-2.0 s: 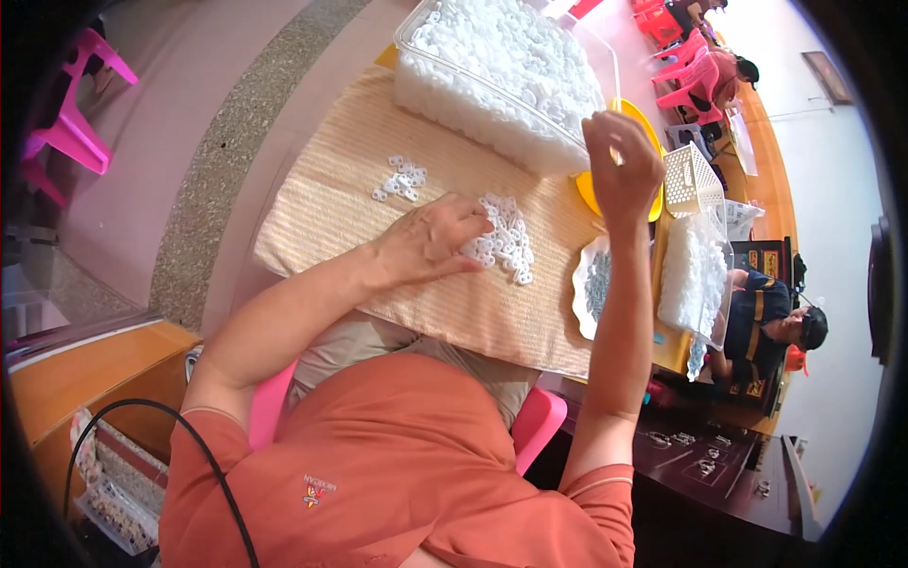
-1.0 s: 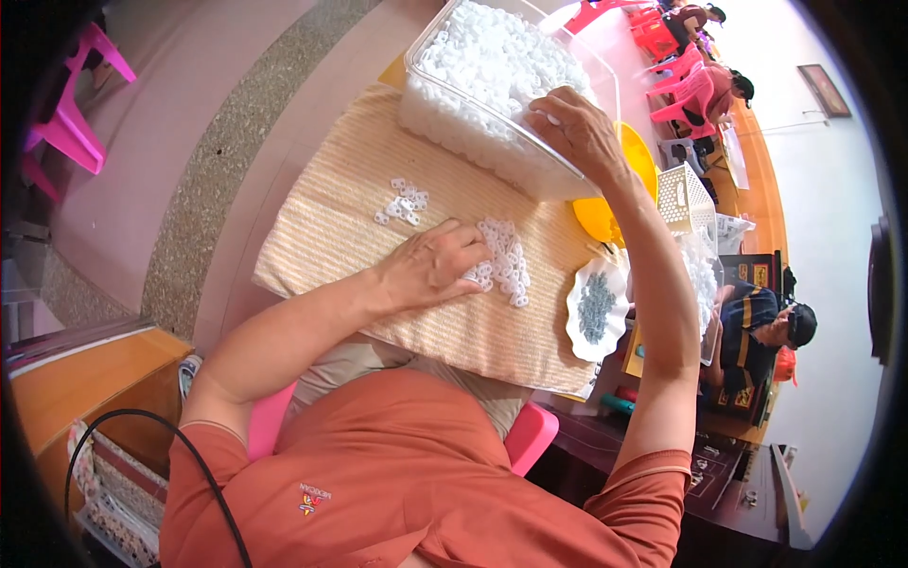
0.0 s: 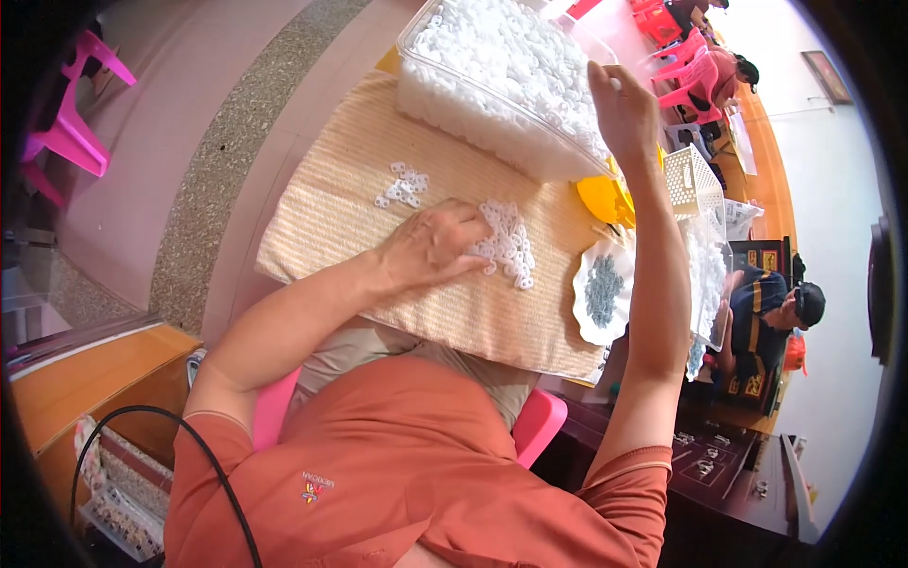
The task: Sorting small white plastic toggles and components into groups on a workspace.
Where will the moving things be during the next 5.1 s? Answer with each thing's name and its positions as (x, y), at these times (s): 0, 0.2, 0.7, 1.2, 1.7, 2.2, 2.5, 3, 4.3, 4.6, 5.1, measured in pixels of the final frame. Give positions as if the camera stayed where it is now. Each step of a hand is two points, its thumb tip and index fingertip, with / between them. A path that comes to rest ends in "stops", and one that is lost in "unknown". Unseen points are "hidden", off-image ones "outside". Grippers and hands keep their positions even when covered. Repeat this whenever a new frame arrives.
handful of white plastic toggles: (614, 85) (618, 128) (549, 212) (508, 232) (492, 230) (483, 227) (482, 229) (482, 234) stops
left hand: (482, 263)/(486, 234) (478, 253)/(478, 225) (506, 216)/(494, 194) (486, 183)/(507, 199) (484, 187)/(502, 199) (480, 188)/(497, 197) (484, 189)/(502, 199) (487, 193)/(503, 203) (485, 201)/(499, 209) stops
right hand: (592, 68)/(598, 75) (588, 105)/(591, 111) (524, 198)/(521, 205) (490, 208)/(496, 203) (483, 216)/(492, 199) (482, 218)/(492, 195) (498, 214)/(505, 192) (579, 206)/(537, 192) (521, 238)/(519, 228) (535, 236)/(531, 220) (547, 220)/(538, 207)

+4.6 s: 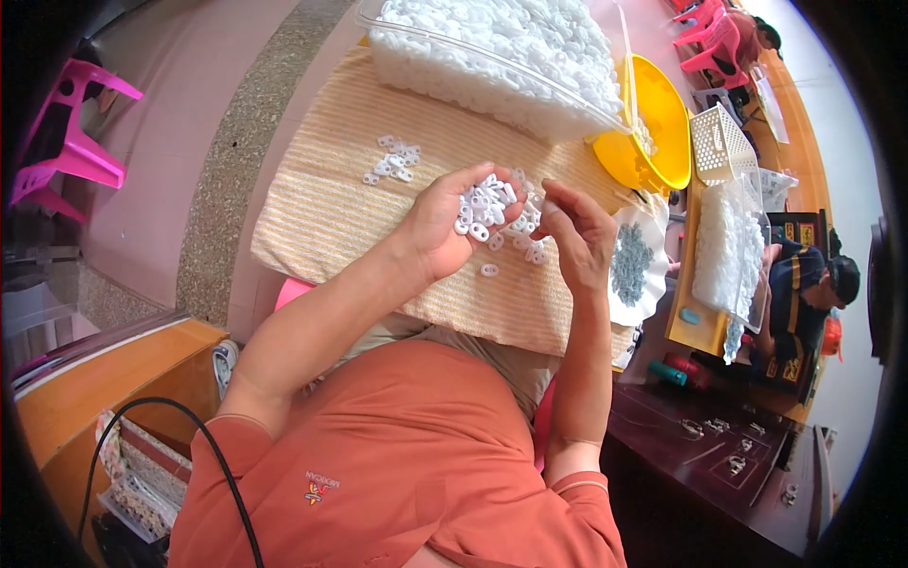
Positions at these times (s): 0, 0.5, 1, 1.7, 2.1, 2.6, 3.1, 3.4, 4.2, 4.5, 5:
right hand: (547, 206)/(543, 189) (558, 188)/(547, 173) (491, 150)/(488, 139) (522, 207)/(524, 195) (528, 202)/(525, 183) (547, 199)/(552, 188) (497, 237)/(513, 211) (496, 234)/(506, 215) (489, 241)/(496, 225) (492, 237)/(499, 216) (504, 230)/(503, 218)

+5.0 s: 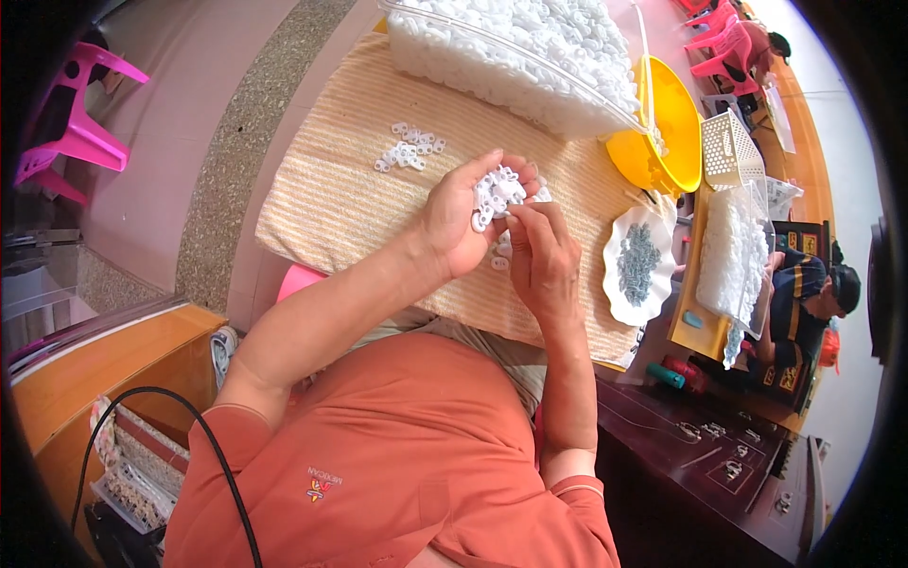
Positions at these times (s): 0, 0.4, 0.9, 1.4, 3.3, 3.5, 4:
handful of white plastic toggles: (497, 195) (491, 191) (495, 196) (494, 195) (497, 198) (496, 197) (507, 211)
left hand: (493, 153)/(516, 163) (488, 148)/(511, 159) (492, 153)/(513, 169) (488, 158)/(507, 171) (494, 159)/(514, 173) (489, 155)/(511, 168) (507, 171)/(523, 181)
right hand: (516, 222)/(516, 210) (564, 215)/(542, 215) (508, 210)/(504, 219) (494, 224)/(497, 220) (495, 223)/(498, 219) (518, 212)/(509, 216) (446, 119)/(460, 123)

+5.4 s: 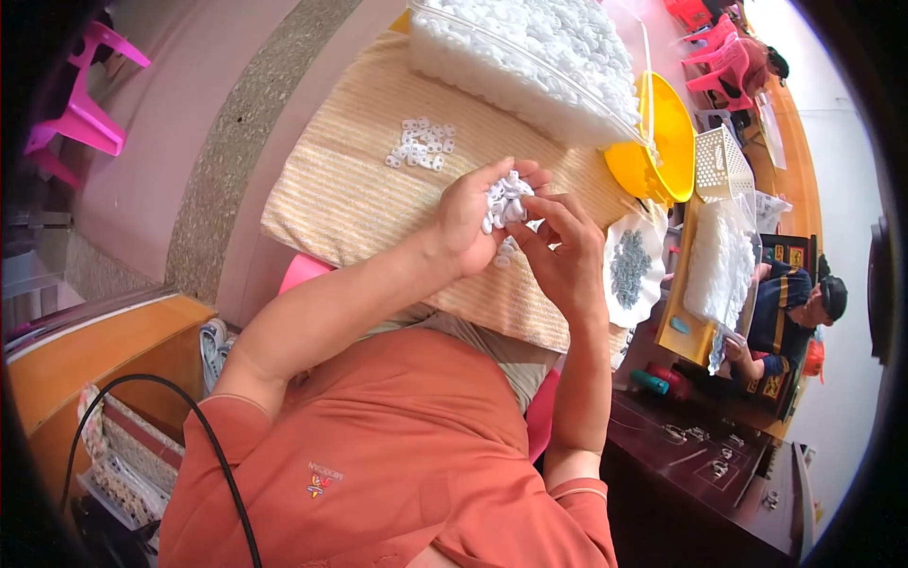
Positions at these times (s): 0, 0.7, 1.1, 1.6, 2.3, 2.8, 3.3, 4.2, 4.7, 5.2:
right hand: (519, 227)/(526, 207) (512, 233)/(522, 203) (513, 223)/(522, 201) (542, 217)/(537, 205) (514, 228)/(535, 196) (519, 222)/(532, 207) (530, 218)/(540, 211) (527, 232)/(530, 210) (533, 234)/(541, 225) (512, 242)/(512, 221)

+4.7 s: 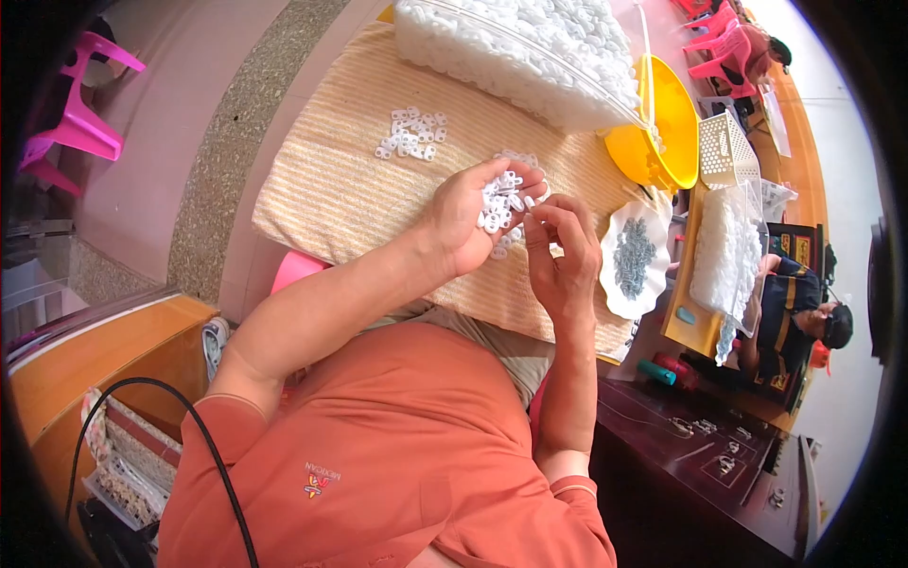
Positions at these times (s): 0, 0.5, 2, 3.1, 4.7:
right hand: (531, 224)/(538, 215) (509, 233)/(508, 211) (496, 218)/(513, 194) (520, 217)/(525, 217) (516, 193)/(517, 182)

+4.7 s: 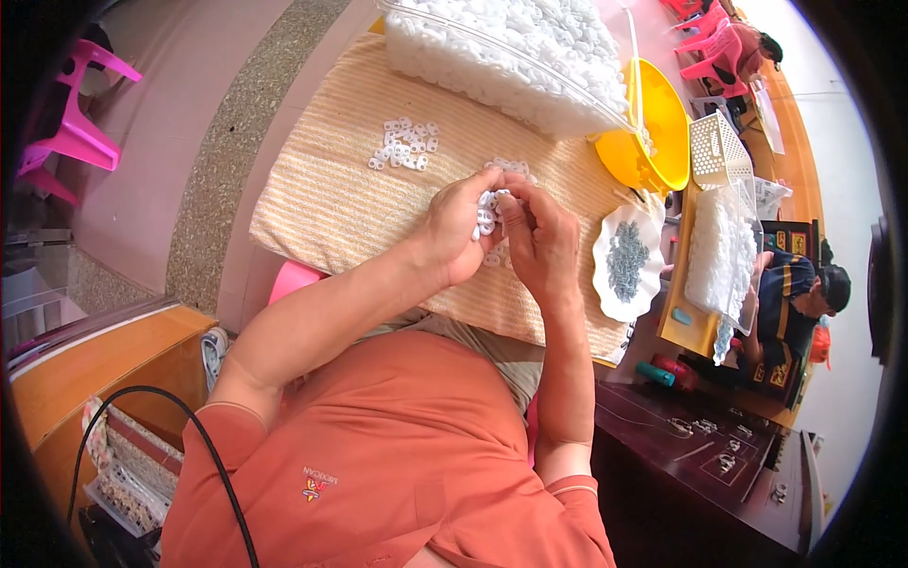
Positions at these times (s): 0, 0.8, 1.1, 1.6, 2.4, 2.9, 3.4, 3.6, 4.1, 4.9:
handful of white plastic toggles: (490, 212) (505, 216) (507, 221) (507, 225) (510, 227) stops
left hand: (489, 171)/(515, 178) (512, 183)/(525, 184) (518, 186)/(530, 189) (519, 191)/(527, 195) (520, 190)/(525, 196) stops
right hand: (508, 201)/(509, 190) (538, 192)/(529, 211) (544, 191)/(530, 214) (536, 195)/(527, 217) (541, 198)/(536, 223) (546, 197)/(537, 224) (548, 196)/(544, 225) (544, 202)/(541, 220) (557, 173)/(553, 198) (433, 118)/(453, 136)

